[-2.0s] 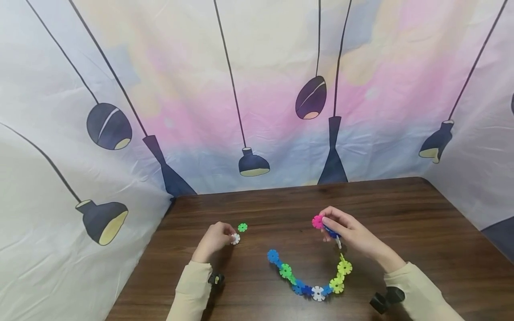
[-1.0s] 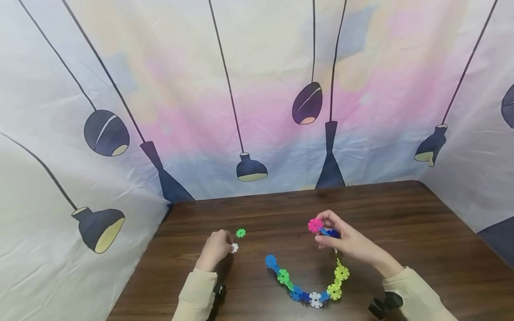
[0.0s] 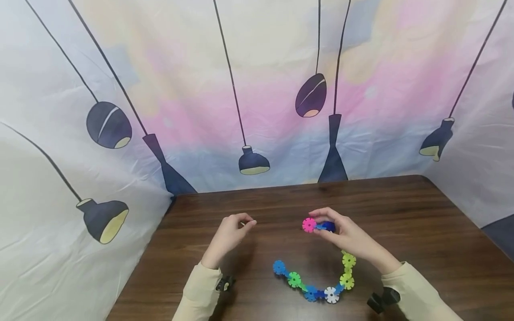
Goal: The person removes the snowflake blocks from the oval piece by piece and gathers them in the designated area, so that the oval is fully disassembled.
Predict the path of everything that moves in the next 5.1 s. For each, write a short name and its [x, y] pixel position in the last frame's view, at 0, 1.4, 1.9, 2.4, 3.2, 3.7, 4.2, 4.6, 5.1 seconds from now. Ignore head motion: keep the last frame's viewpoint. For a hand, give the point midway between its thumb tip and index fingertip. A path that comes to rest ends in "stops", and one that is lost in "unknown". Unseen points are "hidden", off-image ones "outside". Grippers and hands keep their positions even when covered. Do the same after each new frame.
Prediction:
pink snowflake block: [309, 225] [296, 238] [296, 241] [296, 246] [295, 242] [296, 246] [295, 241] [295, 241] [296, 245]
light blue snowflake block: [320, 226] [307, 239] [305, 242] [306, 248] [305, 244] [306, 247] [303, 244] [304, 243] [308, 244]
dark blue snowflake block: [328, 226] [315, 237] [315, 241] stops
multicolored snowflake block chain: [331, 294] [330, 308] [334, 309] [331, 314] [332, 314] [338, 318] [339, 316] stops
left hand: [249, 224] [288, 241] [291, 245] [292, 251] stops
right hand: [307, 226] [297, 241] [296, 246] [299, 251] stops

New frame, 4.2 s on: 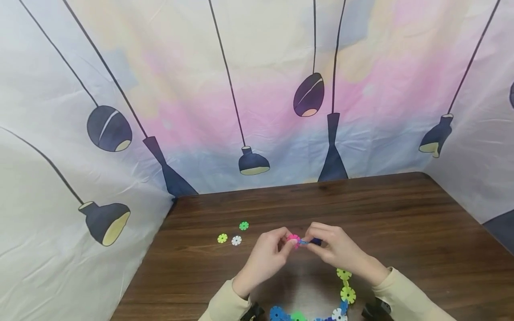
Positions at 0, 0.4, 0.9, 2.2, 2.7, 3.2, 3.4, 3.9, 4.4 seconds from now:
pink snowflake block: [295, 240] [295, 239] [296, 244] [209, 215] [201, 230] [206, 240] stops
light blue snowflake block: [303, 243] [304, 242] [307, 243] [316, 226] [320, 229] stops
dark blue snowflake block: [316, 241] [316, 241] [317, 239] [324, 227] [325, 234] [332, 233] stops
multicolored snowflake block chain: [339, 314] [338, 313] [342, 311] [336, 300] [334, 307] stops
left hand: [290, 245] [291, 245] [293, 248] [203, 215] [193, 230] [198, 240] stops
right hand: [298, 247] [299, 248] [300, 249] [306, 229] [314, 227] [320, 230] stops

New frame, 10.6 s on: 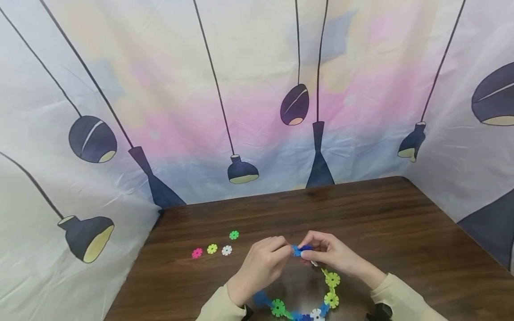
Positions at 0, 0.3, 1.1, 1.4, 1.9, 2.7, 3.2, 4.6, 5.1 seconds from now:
light blue snowflake block: [296, 251] [296, 252] [250, 218] [223, 212] [217, 225] [218, 229] stops
dark blue snowflake block: [306, 249] [312, 250] [317, 242] [315, 240] [316, 238] [307, 237] [297, 232] [291, 235] [290, 236]
white snowflake block: [314, 263] [320, 264] [323, 257] [321, 253] [323, 251] [316, 247] hidden [299, 243] [299, 242]
multicolored snowflake block chain: [317, 315] [322, 316] [322, 316] [322, 314] [322, 313] [323, 310] [320, 297] [318, 298] [316, 295]
left hand: [287, 254] [286, 255] [242, 222] [216, 213] [207, 225] [210, 224] [281, 225] [291, 241] [290, 240]
right hand: [296, 254] [299, 254] [302, 247] [303, 244] [305, 242] [300, 238] [293, 238] [293, 247] [292, 247]

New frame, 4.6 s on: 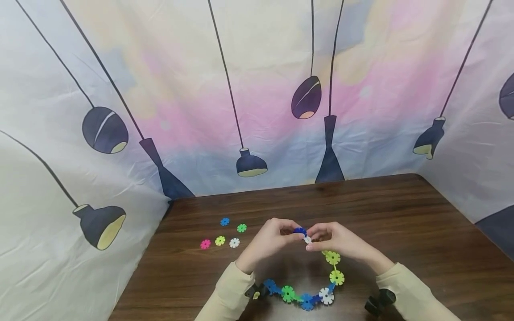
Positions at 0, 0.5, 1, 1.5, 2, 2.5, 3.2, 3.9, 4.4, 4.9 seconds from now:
dark blue snowflake block: [300, 231] [300, 232] [298, 227] [265, 220] [203, 233] [193, 265] [192, 269] stops
white snowflake block: [308, 239] [308, 239] [307, 235] [314, 231] [316, 230] [315, 232] [314, 233] [309, 236] [304, 238] [303, 246]
left hand: [299, 237] [298, 236] [298, 230] [259, 220] [198, 233] [186, 263] [186, 266] [244, 230] [293, 238] [297, 246]
right hand: [301, 243] [301, 243] [301, 239] [307, 235] [311, 234] [310, 234] [309, 235] [305, 240] [301, 242] [297, 246]

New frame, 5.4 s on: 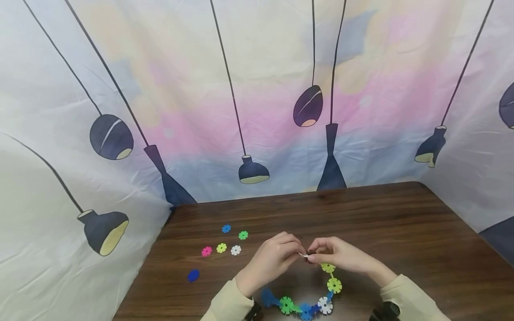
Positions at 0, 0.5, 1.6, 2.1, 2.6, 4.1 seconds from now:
white snowflake block: [304, 256] [306, 261] [305, 258] [305, 257] [307, 266] [292, 246]
multicolored snowflake block chain: [324, 305] [330, 312] [332, 305] [334, 302] [340, 312] [335, 299]
left hand: [298, 257] [301, 262] [299, 260] [299, 259] [300, 268] [285, 252]

